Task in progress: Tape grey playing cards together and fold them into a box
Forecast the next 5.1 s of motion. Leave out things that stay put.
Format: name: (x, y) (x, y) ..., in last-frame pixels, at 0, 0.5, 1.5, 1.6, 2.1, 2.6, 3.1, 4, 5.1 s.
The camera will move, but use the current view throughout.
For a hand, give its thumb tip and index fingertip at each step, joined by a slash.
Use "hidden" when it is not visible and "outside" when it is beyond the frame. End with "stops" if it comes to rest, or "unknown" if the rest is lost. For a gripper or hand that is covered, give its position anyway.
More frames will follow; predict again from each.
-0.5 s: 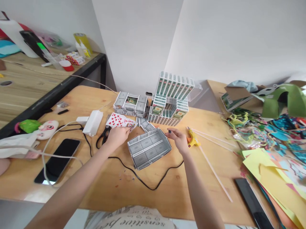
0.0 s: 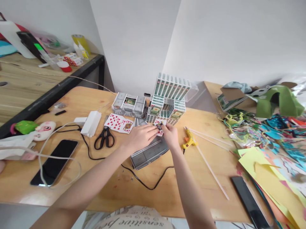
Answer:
grey playing-card box: (150, 151) (147, 151) (140, 148) (139, 146) (136, 143) stops
grey-backed playing card: (160, 126) (178, 135) (165, 128) (165, 126) (161, 127) (159, 130) (163, 134) (163, 136) (162, 137)
left hand: (154, 134)/(159, 130) (145, 134)/(147, 134) (142, 131)/(150, 126) (140, 132)/(150, 126) (139, 132)/(149, 126) (144, 133)/(151, 128) (147, 134)/(153, 129) (149, 134)/(152, 131) (148, 134)/(152, 132)
right hand: (162, 125)/(158, 126) (180, 132)/(181, 128) (170, 129)/(165, 126) (169, 130)/(161, 128) (162, 138)/(154, 133) (160, 139)/(152, 134) (160, 138)/(159, 133) (162, 142)/(163, 135) (160, 144)/(161, 132)

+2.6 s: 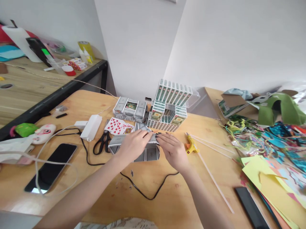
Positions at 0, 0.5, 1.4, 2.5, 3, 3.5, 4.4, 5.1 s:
grey-backed playing card: (160, 137) (165, 141) (164, 143) (163, 144) (160, 142) (160, 144) stops
left hand: (145, 139)/(152, 134) (148, 140)/(154, 134) (149, 140)/(153, 137) (149, 140)/(153, 138) (148, 139)/(152, 136) (150, 141)/(152, 138) (149, 141)/(152, 138) (151, 141)/(152, 141)
right hand: (162, 146)/(153, 140) (161, 145)/(161, 140) (163, 149)/(164, 141) (161, 151)/(162, 138) (166, 141)/(167, 133) (163, 139)/(162, 138) unknown

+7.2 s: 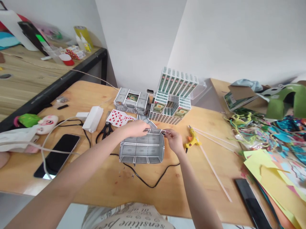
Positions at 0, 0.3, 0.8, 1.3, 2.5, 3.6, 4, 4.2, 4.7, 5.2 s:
grey playing-card box: (142, 147) (144, 149) (144, 151) (143, 154) (144, 159) (143, 161) (143, 161) (143, 161) (144, 140) (142, 137)
grey-backed playing card: (157, 131) (159, 133) (160, 134) (157, 136) (160, 143) (159, 144) (158, 144) (158, 143) (163, 135) (159, 135)
left hand: (147, 132)/(147, 134) (150, 132)/(148, 134) (150, 134)/(147, 135) (149, 138)/(147, 137) (151, 143)/(149, 145) (143, 145)/(151, 146) (144, 145)/(150, 146) (144, 144)/(149, 144) (148, 138)/(154, 135) (149, 140)/(152, 126)
right hand: (165, 133)/(162, 132) (168, 133)/(164, 134) (169, 135)/(165, 135) (166, 139)/(162, 139) (171, 145)/(164, 143) (167, 145)/(163, 146) (167, 145)/(161, 146) (167, 145)/(161, 145) (175, 140)/(173, 127) (166, 142)/(173, 127)

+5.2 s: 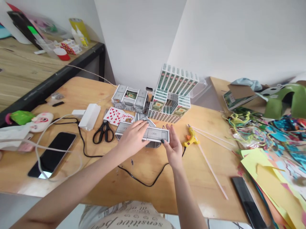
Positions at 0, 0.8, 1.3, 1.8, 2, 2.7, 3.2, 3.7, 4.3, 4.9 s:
grey playing-card box: (140, 135) (139, 138) (137, 139) (138, 143) (139, 148) (139, 150) (140, 154) (142, 153) (141, 158) (141, 159)
grey-backed playing card: (158, 134) (158, 137) (159, 135) (158, 132) (157, 133) (154, 136) (152, 132) (151, 129) stops
left hand: (148, 139)/(150, 125) (153, 144)/(153, 130) (147, 136)/(154, 129) (148, 133)/(153, 127) (147, 134)/(152, 130) (145, 134)/(147, 135) (150, 134)/(151, 134) (147, 130)/(143, 133) (149, 128)/(152, 125) (147, 129)/(152, 129)
right hand: (165, 141)/(172, 126) (162, 141)/(166, 131) (158, 138)/(163, 130) (161, 137)/(159, 128) (164, 136)/(157, 128) (161, 134)/(153, 135) (158, 132)/(156, 134) (156, 135)/(153, 132) (153, 135)/(149, 132) (158, 137)/(153, 134)

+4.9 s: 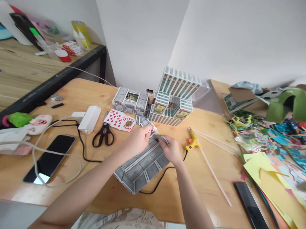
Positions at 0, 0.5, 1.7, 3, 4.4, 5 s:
grey playing-card box: (142, 164) (143, 167) (144, 166) (146, 167) (143, 173) (143, 173)
grey-backed playing card: (153, 131) (156, 136) (154, 135) (155, 138) hidden hidden
left hand: (149, 132)/(153, 133) (148, 135)/(156, 135) (145, 134)/(151, 132) (145, 140)/(153, 135) (145, 141)/(147, 143) (144, 141)/(149, 139)
right hand: (160, 140)/(154, 137) (160, 140)/(156, 140) (158, 139)/(156, 141) (158, 141)/(152, 140) (154, 144)/(151, 145) (153, 143)/(151, 142)

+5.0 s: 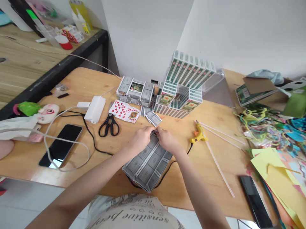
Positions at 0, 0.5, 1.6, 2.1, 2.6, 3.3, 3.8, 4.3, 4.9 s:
grey playing-card box: (147, 163) (147, 163) (146, 163) (145, 162) (145, 162) (149, 154) (153, 154) (154, 153) (157, 146)
left hand: (148, 133)/(154, 131) (149, 133)/(155, 131) (147, 134)/(153, 132) (149, 134)/(153, 133) (148, 133)/(153, 133) (156, 132)/(159, 121) (159, 139)/(162, 125) (160, 138)/(162, 125) (163, 141)/(163, 124)
right hand: (158, 134)/(156, 134) (157, 134)/(156, 134) (157, 135)/(155, 134) (158, 136)/(155, 133) (158, 137)/(154, 134) (165, 134)/(160, 124) (168, 145)/(165, 129) (167, 143)/(166, 130) (168, 145)/(169, 127)

